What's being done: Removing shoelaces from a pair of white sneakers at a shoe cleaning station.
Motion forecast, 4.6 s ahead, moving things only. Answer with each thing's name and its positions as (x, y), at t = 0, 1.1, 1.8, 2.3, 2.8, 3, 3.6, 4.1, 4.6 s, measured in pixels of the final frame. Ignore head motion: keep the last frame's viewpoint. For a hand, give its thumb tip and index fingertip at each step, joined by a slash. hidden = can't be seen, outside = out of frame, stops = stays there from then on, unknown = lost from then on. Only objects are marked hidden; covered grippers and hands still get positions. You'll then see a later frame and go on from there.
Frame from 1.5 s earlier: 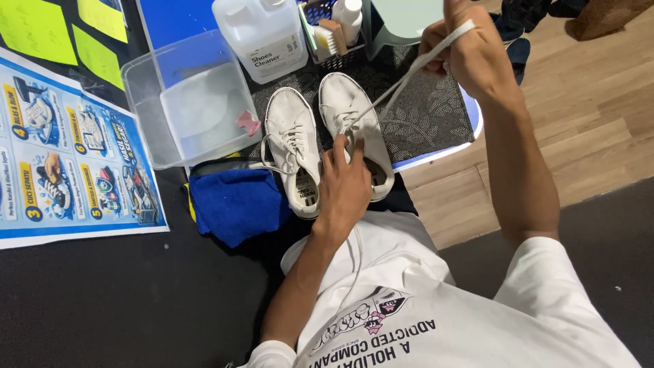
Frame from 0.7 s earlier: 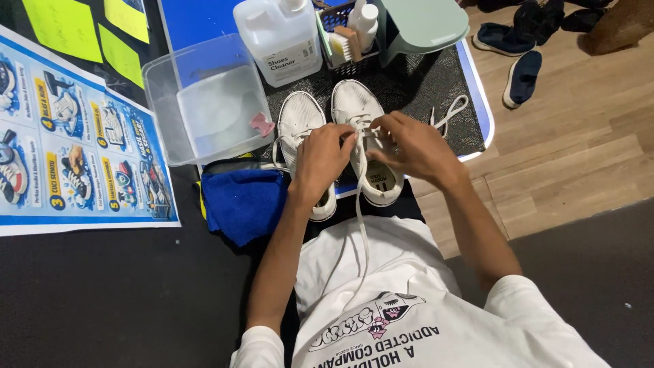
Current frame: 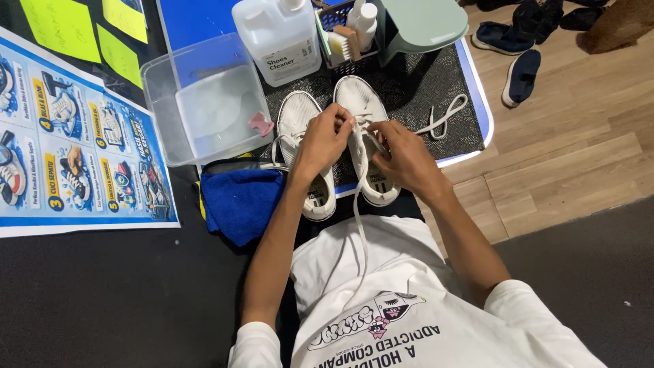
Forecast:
white shoelace: (362, 133) (362, 133) (353, 148) (347, 152) (340, 152) (340, 154) (357, 135) (347, 141) (356, 138)
left hand: (352, 122)/(351, 121) (358, 140)/(360, 125) (356, 170)/(347, 156) (342, 180)/(333, 167) (305, 195)/(295, 197) (297, 207)/(282, 180) (347, 148)/(345, 139) (328, 181)/(330, 177) (348, 143)/(346, 140)
right hand: (380, 155)/(369, 130) (383, 147)/(377, 129) (381, 143)/(377, 126) (384, 143)/(380, 119) (386, 145)/(381, 118) (386, 144)/(382, 119) (385, 145)/(381, 119) (384, 143)/(381, 117) (378, 149)/(366, 139)

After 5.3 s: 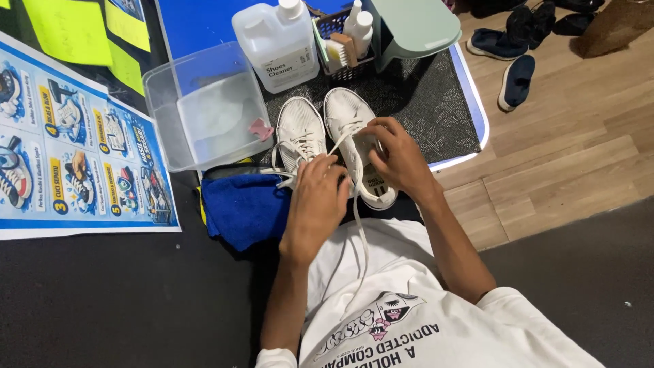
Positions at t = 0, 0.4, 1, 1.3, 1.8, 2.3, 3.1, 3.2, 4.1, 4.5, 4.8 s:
white shoelace: (344, 140) (349, 141) (368, 141) (349, 138) (348, 141) (347, 134) (355, 130) (356, 128) (374, 139) (381, 142) (390, 141)
left hand: (349, 178)/(346, 173) (356, 165)/(342, 141) (350, 162)/(353, 139) (359, 157)/(372, 149) (428, 329)/(460, 307) (388, 185)/(387, 164) (372, 177)/(369, 161) (369, 179)/(369, 160) (365, 176)/(370, 163) stops
right hand: (373, 149)/(359, 135) (365, 145)/(356, 139) (376, 118)/(369, 118) (368, 146)/(364, 145) (364, 136)/(357, 130) (365, 126)/(357, 121) (360, 131)/(364, 125) (360, 130)/(369, 127) (422, 170)/(415, 152) (462, 177)/(453, 174) (478, 181)/(475, 178)

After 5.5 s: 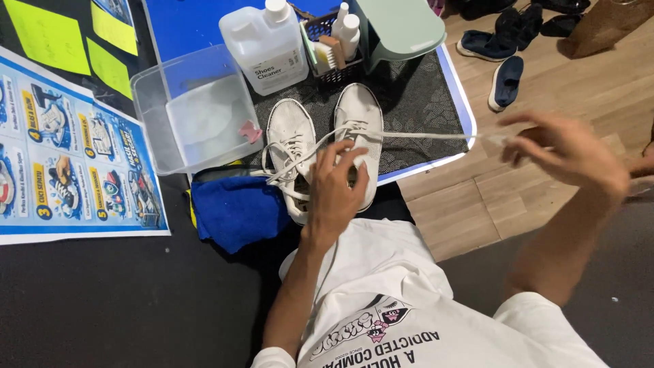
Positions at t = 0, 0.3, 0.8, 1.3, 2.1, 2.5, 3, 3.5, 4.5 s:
white shoelace: (378, 134) (357, 134) (357, 147) (355, 142) (348, 143) (346, 144) (346, 140) (349, 123) (354, 130)
left hand: (364, 166)/(366, 150) (349, 145)/(342, 117) (371, 189)/(370, 169) (351, 157)/(333, 124) (350, 160)/(346, 144) (349, 161)/(346, 147) (349, 162)/(345, 146) (348, 164)/(344, 144) (348, 164)/(352, 142)
right hand: (511, 146)/(499, 129) (404, 139)/(393, 126) (379, 173)/(360, 156) (360, 136)/(362, 125) (352, 128)/(352, 129) (351, 134)/(345, 132) (353, 134)/(353, 130) (357, 134)/(346, 116) (356, 130)/(350, 128)

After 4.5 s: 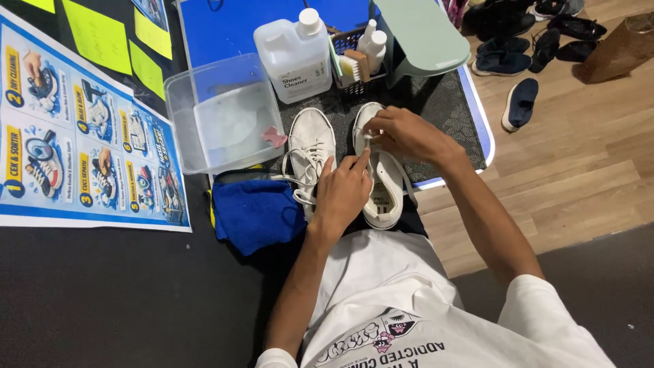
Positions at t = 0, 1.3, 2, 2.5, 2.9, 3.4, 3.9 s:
white shoelace: (371, 140) (371, 139) (369, 137) (374, 139) (369, 146) (377, 138) (384, 144)
left hand: (364, 173)/(369, 152) (365, 174)/(363, 158) (364, 175)/(362, 159) (362, 180)/(363, 159) (366, 175)/(364, 159) (361, 176)/(360, 159) (351, 176)/(353, 142)
right hand: (373, 141)/(367, 138) (386, 140)/(374, 128) (378, 128)/(372, 127) (381, 125)/(370, 124) (373, 140)/(374, 139) (384, 120)/(381, 125) (379, 161)/(387, 140)

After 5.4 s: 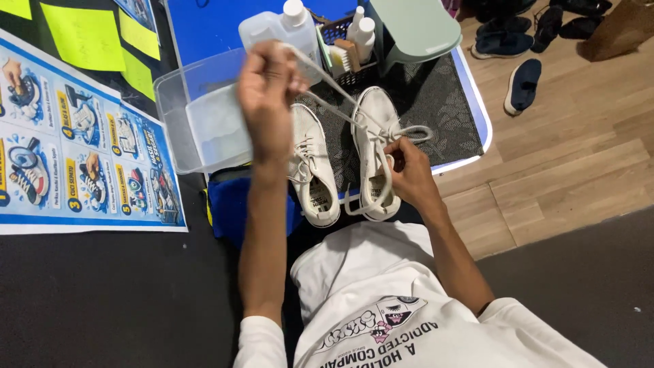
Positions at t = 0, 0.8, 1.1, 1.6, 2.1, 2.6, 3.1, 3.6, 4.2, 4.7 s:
white sneaker: (377, 152) (369, 154) (368, 157) (372, 154) (371, 152) (370, 153) (366, 154) (354, 155) stops
white shoelace: (358, 114) (343, 145) (361, 151) (334, 133) (293, 151) (289, 182) (288, 185) (275, 178) (280, 188) (278, 180)
left hand: (283, 55)/(287, 55) (284, 185)/(277, 162) (356, 141)/(340, 119) (302, 131)/(309, 134) (259, 135)/(266, 153) (368, 161)/(358, 165) (379, 170)/(375, 162) (323, 168)/(310, 150) (343, 142)/(342, 144) (315, 142)/(323, 143)
right hand: (377, 170)/(384, 158) (376, 159)/(372, 153) (374, 161)/(373, 154) (379, 162)/(379, 154) (377, 160)/(376, 154) (372, 145)/(370, 138) (373, 142)/(373, 137) (363, 137)/(358, 132) (360, 151)/(362, 139) (363, 147)/(360, 134)

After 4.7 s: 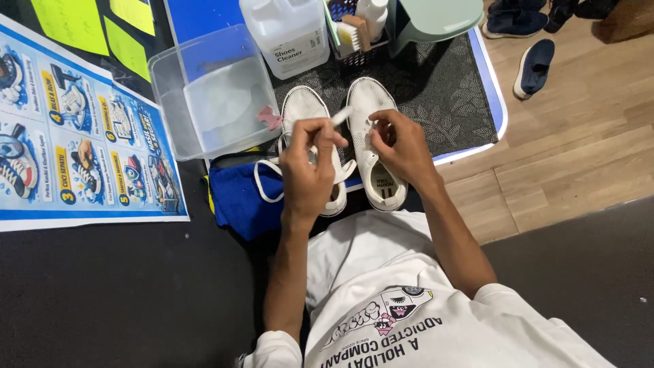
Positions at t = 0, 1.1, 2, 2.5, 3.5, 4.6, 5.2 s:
white sneaker: (374, 143) (375, 136) (375, 136) (375, 136) (373, 143) (459, 92) (453, 74)
white shoelace: (286, 169) (298, 171) (432, 155) (429, 123) (416, 121) (400, 137) (400, 137)
left hand: (326, 127)/(333, 129) (296, 168)/(288, 145) (427, 163)/(417, 149) (371, 179)/(365, 157) (399, 210)/(396, 192) (472, 146)/(485, 117) (445, 40)/(462, 8)
right hand: (373, 132)/(370, 118) (324, 191)/(322, 183) (404, 199)/(412, 137) (430, 131)/(431, 114) (416, 134)/(424, 103) (475, 136)/(468, 112) (456, 43)/(443, 52)

